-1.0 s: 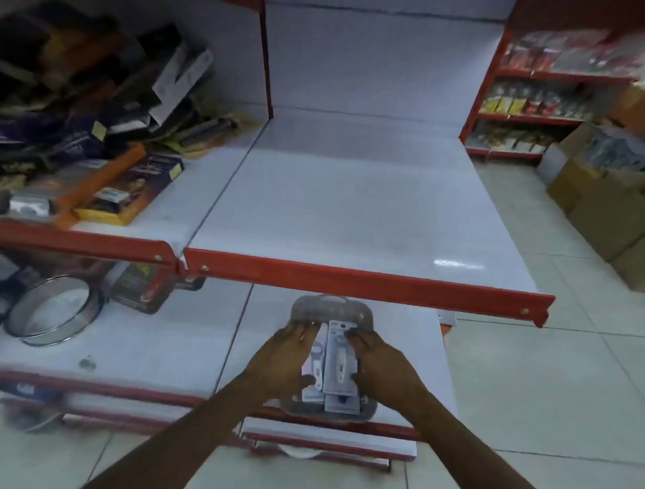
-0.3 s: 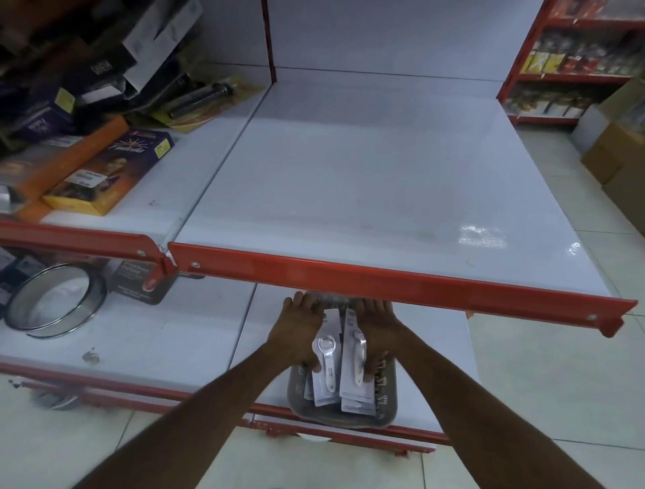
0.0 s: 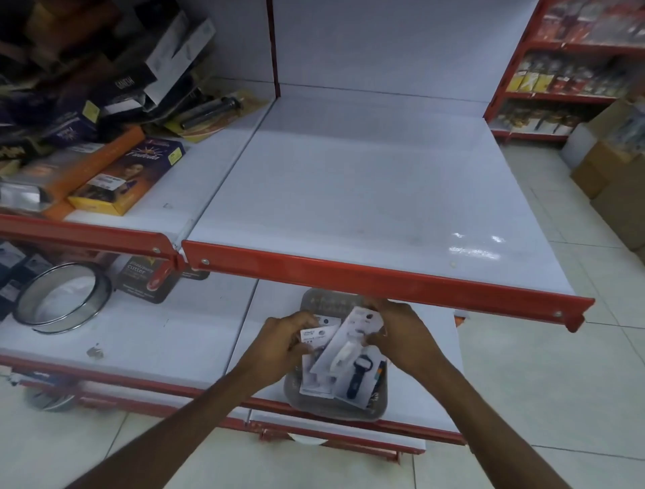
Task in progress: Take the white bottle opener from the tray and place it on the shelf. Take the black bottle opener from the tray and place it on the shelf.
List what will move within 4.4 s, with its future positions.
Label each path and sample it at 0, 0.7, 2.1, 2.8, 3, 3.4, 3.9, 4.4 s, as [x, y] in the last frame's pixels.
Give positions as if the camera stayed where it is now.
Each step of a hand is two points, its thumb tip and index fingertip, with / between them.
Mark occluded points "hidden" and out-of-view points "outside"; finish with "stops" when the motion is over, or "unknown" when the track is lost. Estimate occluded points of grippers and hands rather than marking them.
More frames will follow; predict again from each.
white bottle opener in card pack, straight handle: [319, 350] [290, 223] [321, 223] stops
white bottle opener in card pack, rounded handle: [348, 347] [403, 221] [370, 225] [369, 231] stops
black bottle opener in card pack: hidden [321, 358] [321, 358] [321, 358] [321, 358] [321, 358] [318, 356] [340, 274]
black bottle opener in card pack: [358, 375] [358, 375] [358, 375] [358, 375] [358, 375] [358, 375] [351, 353] [514, 292]
left hand: [311, 348]/[318, 333] [271, 161]/[262, 129] [318, 257]/[325, 204] [313, 302]/[315, 281] [324, 361]/[333, 342] [322, 375]/[329, 311] [320, 357]/[323, 323] [335, 241]/[323, 217]
right hand: [363, 337]/[361, 308] [444, 154]/[438, 103] [368, 252]/[360, 207] [411, 317]/[401, 306] [378, 372]/[364, 343] [338, 369]/[338, 307] [356, 343]/[352, 319] [484, 219]/[489, 195]

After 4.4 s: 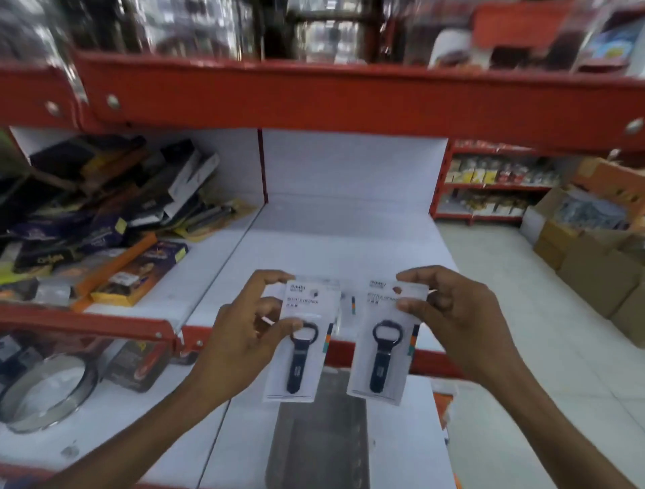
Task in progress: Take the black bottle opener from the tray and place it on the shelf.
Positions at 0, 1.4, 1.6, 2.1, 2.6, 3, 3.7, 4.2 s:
black bottle opener in card pack: [300, 343] [380, 313] stops
black bottle opener in card pack: [384, 344] [428, 318] stops
left hand: [301, 320]/[291, 302] [382, 331]/[385, 292] [384, 333]/[385, 294] [386, 334]/[386, 294] [386, 333]/[387, 293] [336, 324]/[342, 284] [342, 325]/[349, 284] [302, 330]/[308, 283]
right hand: [400, 299]/[399, 283] [424, 335]/[416, 304] [422, 334]/[415, 303] [419, 330]/[414, 304] [427, 338]/[415, 305] [431, 341]/[416, 304] [426, 340]/[415, 305] [424, 341]/[413, 305]

